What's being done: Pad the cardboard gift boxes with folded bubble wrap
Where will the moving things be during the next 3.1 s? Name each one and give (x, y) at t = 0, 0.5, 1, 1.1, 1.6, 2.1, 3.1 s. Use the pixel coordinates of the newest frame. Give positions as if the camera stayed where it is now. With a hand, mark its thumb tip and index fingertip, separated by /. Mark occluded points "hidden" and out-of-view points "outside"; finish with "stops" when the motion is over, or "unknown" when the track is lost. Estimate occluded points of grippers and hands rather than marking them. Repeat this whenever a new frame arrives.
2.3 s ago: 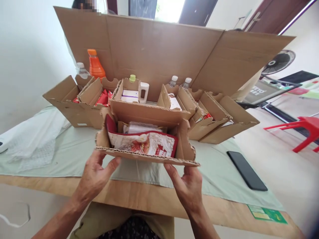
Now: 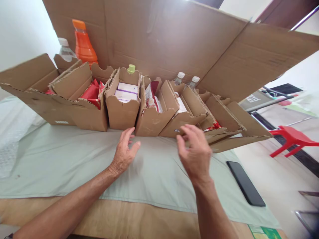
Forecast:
cardboard box with white and purple packs: (124, 101) (124, 101) (124, 101) (124, 101) (124, 101) (122, 97) (147, 166)
left hand: (138, 141)/(135, 129) (138, 144)/(135, 128) (139, 144)/(135, 128) (139, 145)/(135, 128) (141, 146)/(138, 126) (127, 135)/(129, 130) (76, 166)/(96, 149)
right hand: (178, 134)/(177, 125) (187, 123)/(185, 119) (186, 118)/(184, 107) (173, 118)/(169, 103) (163, 117)/(162, 116) (126, 106)/(121, 104) (165, 217)/(176, 192)

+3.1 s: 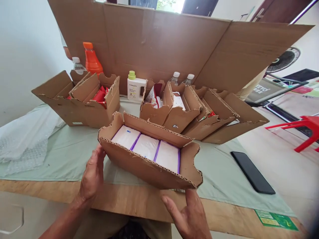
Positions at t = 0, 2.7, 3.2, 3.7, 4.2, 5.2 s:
cardboard box with white and purple packs: (149, 153) (171, 133) stops
bubble wrap sheet: hidden (19, 137) (115, 168) (142, 176) (142, 176) (137, 175)
left hand: (94, 149)/(107, 139) (27, 143)/(34, 144) (125, 184)/(131, 176) (128, 176)/(135, 172) (129, 178)/(134, 168) (116, 161)/(125, 153)

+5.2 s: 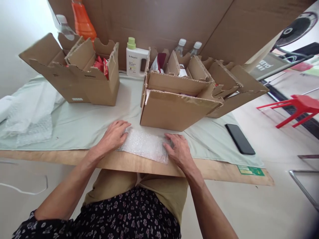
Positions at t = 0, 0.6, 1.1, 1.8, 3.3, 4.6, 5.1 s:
bubble wrap sheet: (145, 144) (151, 143) (146, 141) (145, 141) (150, 155) (178, 97) (178, 96)
left hand: (124, 133)/(131, 126) (129, 135)/(127, 125) (138, 144)/(144, 139) (134, 150)/(137, 138) (124, 151)/(131, 154) (160, 94)/(157, 94) unknown
right hand: (165, 142)/(163, 136) (175, 133)/(174, 131) (151, 144)/(146, 138) (161, 139)/(156, 136) (173, 153)/(167, 151) (197, 105)/(194, 111) (198, 101)/(190, 103)

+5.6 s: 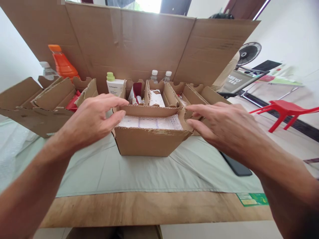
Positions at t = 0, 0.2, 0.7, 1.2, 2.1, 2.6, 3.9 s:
cardboard box with white and purple packs: (150, 133) (150, 133) (149, 132) (118, 161) (84, 154) (90, 147) (104, 99)
left hand: (124, 113)/(128, 107) (113, 138)/(106, 119) (130, 139)/(119, 120) (85, 186)/(68, 160) (104, 214)/(53, 199) unknown
right hand: (189, 119)/(185, 117) (197, 134)/(196, 126) (168, 135)/(172, 119) (144, 177)/(154, 142) (113, 129)/(118, 112) (108, 124)/(112, 111) (110, 140)/(108, 137)

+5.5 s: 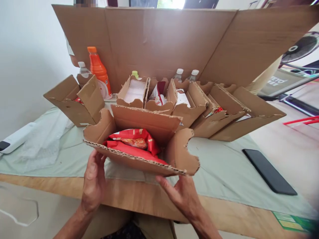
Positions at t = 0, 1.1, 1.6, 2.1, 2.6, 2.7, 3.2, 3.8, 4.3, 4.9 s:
cardboard box with red snack bags: (142, 145) (160, 125) (155, 130) stops
bubble wrap sheet: (44, 146) (44, 146) (39, 150) (57, 157) (134, 186) (138, 189) (156, 207) (149, 208) (152, 194) (152, 186)
left hand: (94, 158)/(102, 144) (70, 143)/(69, 136) (34, 147)/(38, 144) (84, 163)/(87, 166) (126, 177)/(130, 171) (117, 174)/(121, 169) (146, 191)/(148, 175) (156, 198)/(164, 188) (139, 213)/(157, 196) (136, 196)/(147, 184)
right hand: (157, 173)/(162, 160) (171, 155)/(174, 154) unknown

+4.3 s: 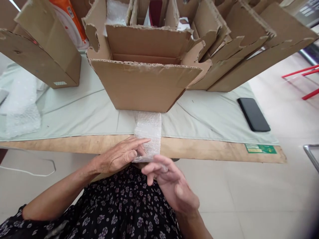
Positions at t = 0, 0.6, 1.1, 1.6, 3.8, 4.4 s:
cardboard box with red snack bags: (146, 72) (146, 72) (146, 72) (146, 72) (145, 61) (150, 78)
bubble wrap sheet: (148, 138) (149, 135) (146, 137) (144, 134) hidden (172, 75)
left hand: (136, 152)/(153, 141) (134, 144)/(143, 133) (138, 149)/(144, 142) (136, 136)/(139, 131) (122, 94)/(92, 61) (122, 94)/(112, 78)
right hand: (177, 187)/(151, 157) (153, 165)/(151, 150) (156, 148)/(151, 139) (153, 147)/(149, 141) (166, 70)/(175, 63) (172, 96)/(178, 93)

